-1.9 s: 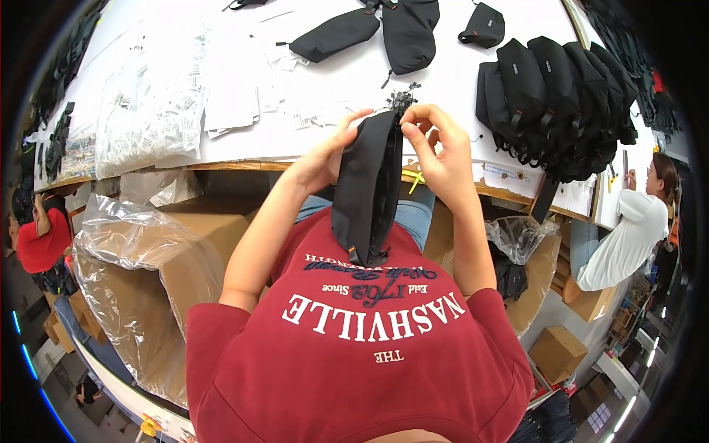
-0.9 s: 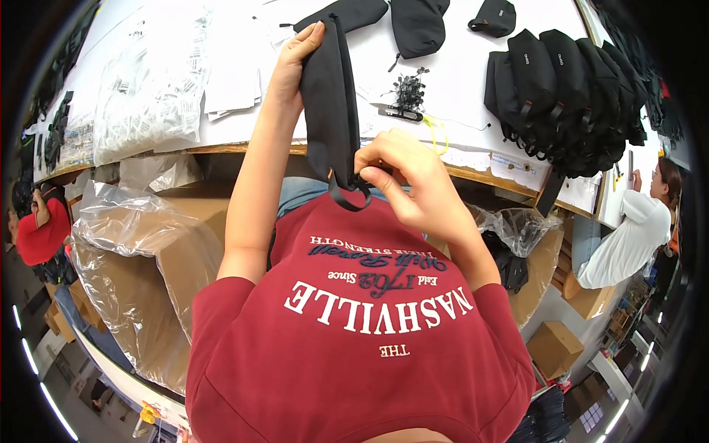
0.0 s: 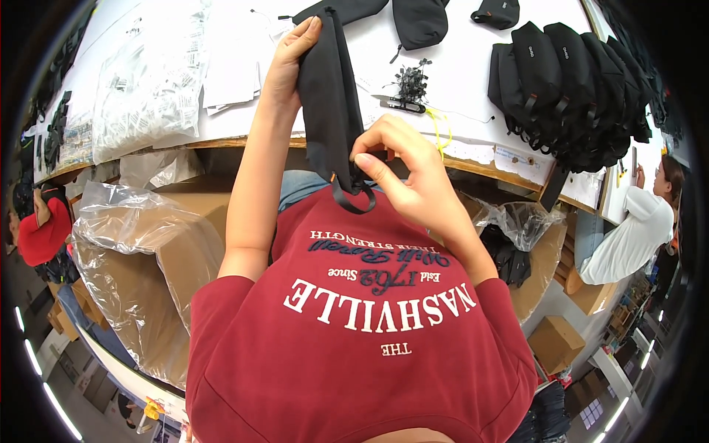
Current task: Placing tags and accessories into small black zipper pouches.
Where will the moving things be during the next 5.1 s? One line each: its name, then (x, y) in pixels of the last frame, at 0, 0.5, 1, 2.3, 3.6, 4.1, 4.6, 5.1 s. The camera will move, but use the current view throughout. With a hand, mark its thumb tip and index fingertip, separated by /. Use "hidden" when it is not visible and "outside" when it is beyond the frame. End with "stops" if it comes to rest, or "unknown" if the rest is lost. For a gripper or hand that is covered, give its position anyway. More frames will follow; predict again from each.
black zipper pouch: (330, 102) (329, 101) (369, 98) (397, 127) (369, 148) (372, 152) (377, 151) (372, 155)
left hand: (307, 23)/(327, 26) (318, 26)/(331, 28) (299, 76)/(300, 42) (306, 121)/(307, 94) (337, 157)/(350, 132) (361, 154)/(357, 129) (326, 125)/(324, 108) (310, 138)/(316, 123)
right hand: (362, 160)/(367, 156) (361, 165)/(366, 160) (431, 119)/(426, 104) (418, 159)/(421, 139) (396, 160)/(410, 121) (389, 151)/(395, 136) (396, 148)/(403, 133) (417, 179)/(413, 137)

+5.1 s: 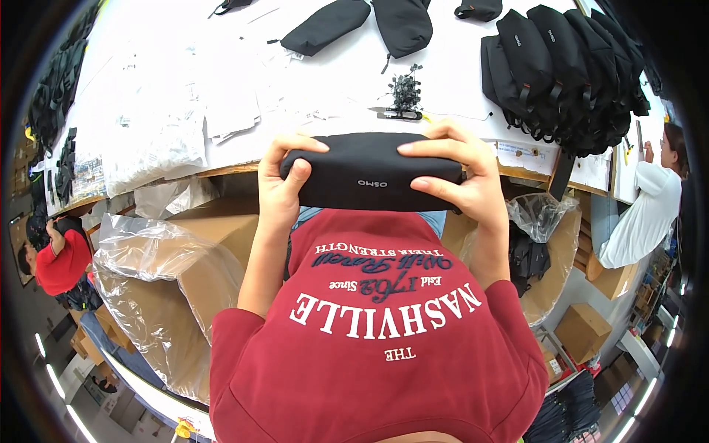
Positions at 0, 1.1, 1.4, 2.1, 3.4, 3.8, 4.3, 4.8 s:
black zipper pouch: (371, 172) hidden (633, 63) hidden hidden hidden hidden hidden
black and white hang tag: hidden hidden hidden (242, 100) (362, 135) (361, 142) (369, 145) (372, 143)
left hand: (310, 163)/(315, 146) (275, 122)/(250, 101) (280, 121)/(257, 98) (266, 110)/(231, 92) (366, 137)/(363, 116) (370, 147)/(370, 131) stops

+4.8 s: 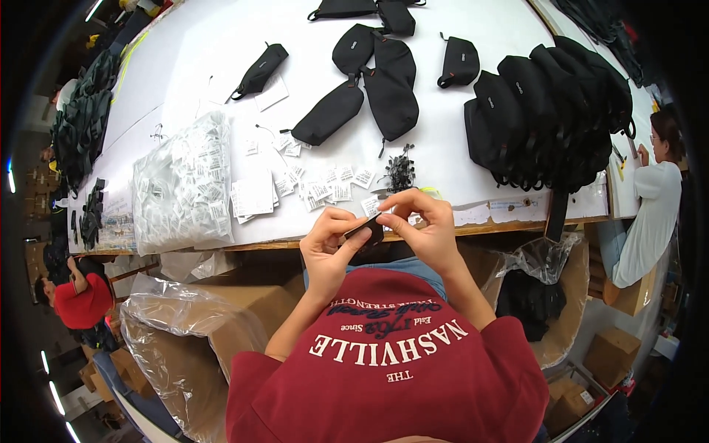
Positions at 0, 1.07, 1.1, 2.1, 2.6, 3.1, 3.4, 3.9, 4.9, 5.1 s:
black zipper pouch: (391, 104) (391, 107) (392, 104) (359, 270) (366, 276) (363, 277) (365, 273) (368, 268) (368, 257) (365, 257)
black and white hang tag: (367, 229) (401, 229) (402, 228) (407, 287) (408, 286) (408, 283) (408, 282) (409, 276) hidden hidden
black tag string fastener: (380, 214) (413, 233) (414, 232) (389, 280) (389, 280) (389, 278) (390, 276) (391, 270) (372, 253) (371, 249)
left hand: (363, 234)/(362, 222) (371, 116)/(384, 104) (374, 112)/(385, 102) (349, 308)/(373, 297) (358, 310)/(371, 304) (352, 309)/(364, 305) (353, 306)/(364, 303) (364, 293)/(369, 289) (365, 257)/(368, 246) (361, 256)/(360, 249)
right hand: (381, 220)/(382, 212) (412, 234)/(415, 238) (413, 234)/(417, 239) (392, 279)/(393, 280) (396, 278)/(396, 278) (394, 273)/(397, 275) (394, 272)/(398, 274) (394, 267)/(398, 270) (382, 260)/(386, 255) (378, 258)/(382, 253)

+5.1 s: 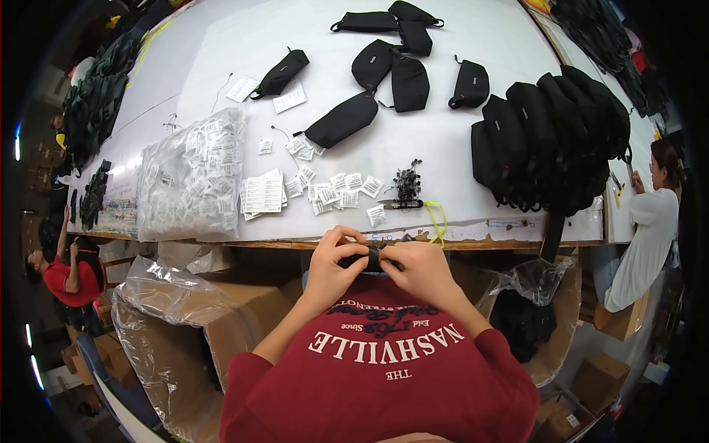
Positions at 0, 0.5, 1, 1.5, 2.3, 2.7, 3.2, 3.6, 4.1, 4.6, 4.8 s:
black zipper pouch: (369, 260) (369, 253) (385, 244) (389, 246) (386, 251) (381, 235) (352, 283) (383, 266) (389, 249) (385, 241) (384, 237)
black and white hang tag: hidden (392, 259) (398, 255) (396, 261) hidden hidden (383, 295) (395, 279) (396, 285) (384, 278) (390, 272)
black tag string fastener: (376, 254) (384, 237) (397, 230) (390, 241) hidden hidden hidden hidden hidden hidden hidden
left hand: (365, 260)/(365, 253) (334, 237)/(335, 236) (381, 239)/(384, 235) (380, 246)/(379, 249) (364, 281)/(359, 256) (363, 269)/(361, 247) (349, 264)/(344, 242) (350, 272)/(349, 263) (369, 262)/(366, 256) (369, 250)/(366, 247) (370, 247)/(364, 238)
right hand: (381, 263)/(386, 258) (415, 236)/(421, 230) (404, 230)/(408, 225) (394, 244)/(400, 221) (364, 315)/(362, 314) (361, 334)/(361, 343) (399, 296)/(398, 299) (426, 253)/(423, 256) (400, 274)/(419, 236) (414, 269)/(410, 260) (417, 264)/(414, 256)

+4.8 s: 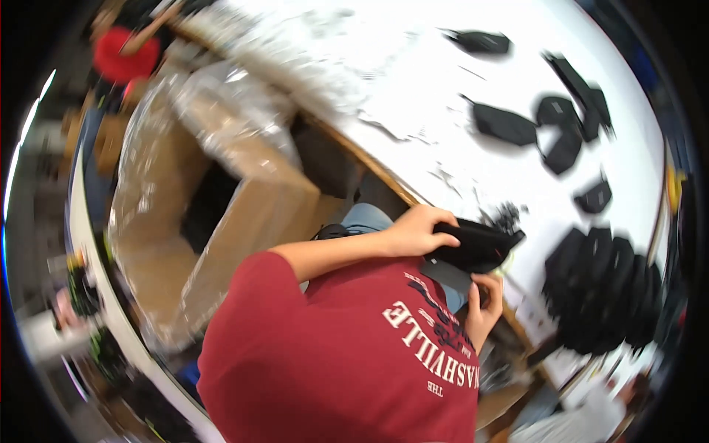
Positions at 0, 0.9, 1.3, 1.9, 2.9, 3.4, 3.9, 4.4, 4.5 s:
black zipper pouch: (471, 245) (410, 227) (453, 251) (484, 282) (501, 276) (531, 268) (539, 284) (546, 302) (538, 268)
black and white hang tag: (446, 274) (467, 272) (545, 284) (531, 250) hidden hidden hidden hidden hidden
left hand: (454, 242)/(453, 230) (440, 221)/(436, 212) (420, 227)/(416, 217) (426, 259)/(421, 245) (459, 158)/(457, 150) (472, 203)/(478, 171) (488, 171)/(494, 167) (505, 191)/(509, 194) (494, 153)/(499, 159)
right hand: (471, 286)/(475, 280) (478, 264)/(475, 252) (541, 290)/(539, 289) (535, 251)/(521, 269) (464, 276)/(470, 271) (478, 259)/(483, 257) (496, 270)/(497, 268) (512, 255)/(520, 254) (487, 266)/(495, 265)

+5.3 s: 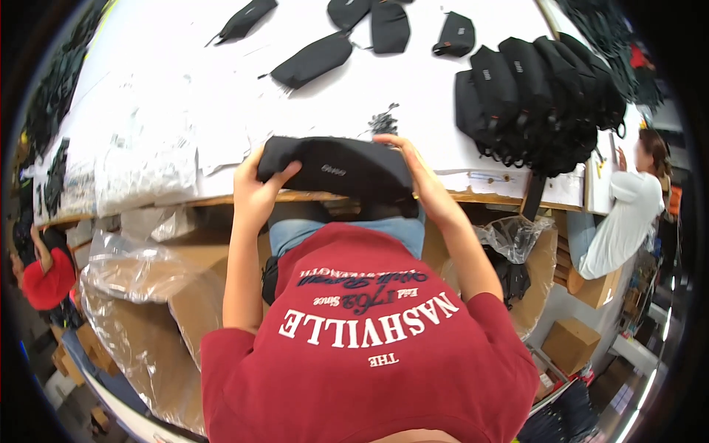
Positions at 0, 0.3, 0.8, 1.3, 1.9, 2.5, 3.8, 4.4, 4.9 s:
black zipper pouch: (336, 168) (346, 192) (436, 129) stops
black zipper pouch: (311, 61) (311, 61) (311, 61) (311, 61) (311, 61) (311, 61) (311, 61) (333, 67) (337, 90)
black and white hang tag: hidden hidden (220, 144) (226, 142) (223, 132) (307, 169) (354, 202) (407, 130) (348, 141)
black tag string fastener: hidden hidden hidden hidden (394, 90) (325, 145) (353, 179) (417, 140) (343, 118)
left hand: (291, 170)/(283, 145) (298, 180)/(291, 160) (257, 152)/(244, 140) (247, 151)/(219, 134) (235, 147)/(209, 129) (314, 169)/(308, 164) (339, 147)/(341, 148) (364, 48)/(363, 42) (332, 126)/(331, 120)
right hand: (405, 151)/(376, 145) (382, 191)/(379, 176) (459, 148)/(465, 137) (364, 128)/(365, 125) (403, 70)/(402, 72) (333, 153)/(335, 146) (353, 187)/(354, 188) (417, 138)/(419, 142) (348, 123)/(348, 116)

